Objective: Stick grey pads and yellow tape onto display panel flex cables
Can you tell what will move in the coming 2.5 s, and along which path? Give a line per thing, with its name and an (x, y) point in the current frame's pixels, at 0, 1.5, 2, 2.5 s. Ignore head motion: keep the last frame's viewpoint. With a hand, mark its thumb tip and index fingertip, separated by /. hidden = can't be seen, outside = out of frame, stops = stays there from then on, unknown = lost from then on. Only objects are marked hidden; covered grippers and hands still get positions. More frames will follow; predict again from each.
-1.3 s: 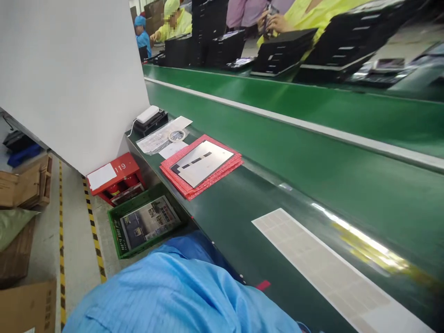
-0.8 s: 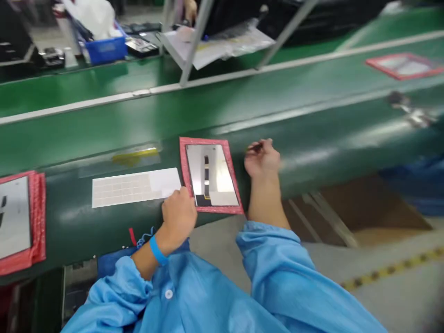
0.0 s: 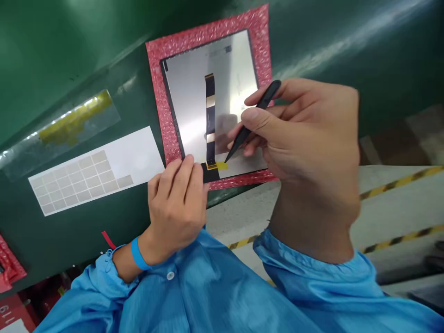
black tweezers: (253, 120) hidden hidden (246, 127)
left hand: (201, 186)/(198, 167) (214, 182)/(211, 165) (210, 183)/(213, 166) (209, 180)/(212, 165)

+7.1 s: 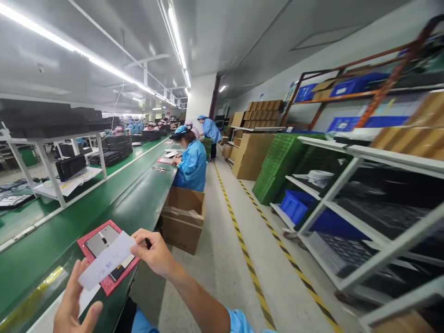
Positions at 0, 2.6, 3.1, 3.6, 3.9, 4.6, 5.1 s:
black tweezers: (148, 243) hidden hidden (122, 303) (109, 317) outside outside
white handwritten paper note: (108, 261) (244, 183) (189, 203) outside outside outside outside
right hand: (127, 250)/(133, 251) (243, 196)/(249, 200) (194, 212)/(198, 222) (105, 316)/(121, 317) outside/(99, 332) outside outside

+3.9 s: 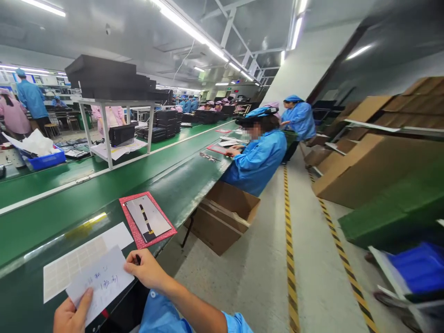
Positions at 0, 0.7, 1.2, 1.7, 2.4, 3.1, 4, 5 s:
black tweezers: (137, 260) (89, 309) (69, 320) (65, 313) outside (179, 219) (163, 220) (118, 227)
white handwritten paper note: (101, 284) outside outside outside outside outside stops
left hand: (92, 287)/(93, 286) outside outside outside outside (134, 252)/(137, 254) (147, 239)/(147, 240) (114, 256)/(110, 249)
right hand: (121, 264)/(127, 267) (64, 327)/(79, 310) outside/(62, 327) outside/(57, 323) outside (169, 222)/(174, 224) (157, 214)/(161, 221) (113, 232)/(117, 231)

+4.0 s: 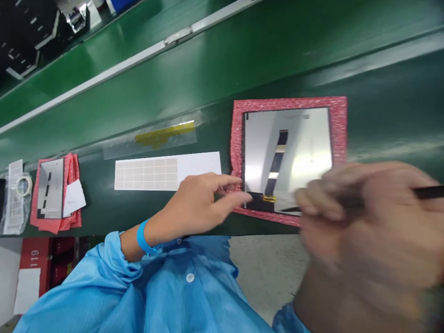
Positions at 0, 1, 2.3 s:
black tweezers: (368, 200) (198, 142) (242, 135)
display panel on pink bubble wrap: (288, 159) (299, 154) (299, 154)
small grey pad: (171, 162) (171, 162) (201, 163)
left hand: (251, 198)/(249, 195) (178, 176)/(177, 164) (172, 171)/(173, 159)
right hand: (355, 173)/(347, 194) (187, 147)/(194, 147) (226, 134)/(239, 142)

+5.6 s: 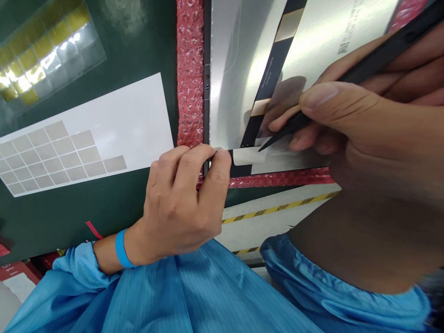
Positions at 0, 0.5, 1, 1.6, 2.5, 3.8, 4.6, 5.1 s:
black tweezers: hidden hidden (361, 78) (405, 69) (365, 41) (341, 69) (30, 240) outside
display panel on pink bubble wrap: (284, 60) (284, 60) (284, 60) (284, 60) (284, 60) (249, 55) (3, 265) outside
small grey pad: hidden hidden (251, 154) (248, 155) hidden hidden (56, 290) (6, 244)
left hand: (218, 179)/(227, 156) (220, 180)/(237, 154) (226, 180)/(240, 154) (228, 185)/(237, 155) (221, 171)/(228, 129) outside outside outside

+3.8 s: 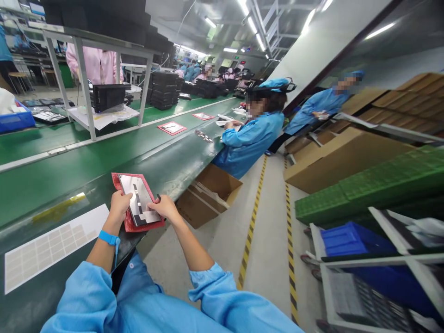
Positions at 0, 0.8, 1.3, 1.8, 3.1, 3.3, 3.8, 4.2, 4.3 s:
black tweezers: (157, 201) (67, 267) (2, 295) outside (89, 196) (87, 199) stops
display panel on pink bubble wrap: (139, 201) (20, 318) outside outside outside stops
left hand: (134, 187)/(132, 190) outside outside outside (78, 224)/(80, 219) stops
right hand: (150, 200)/(156, 204) (46, 292)/(54, 272) unknown

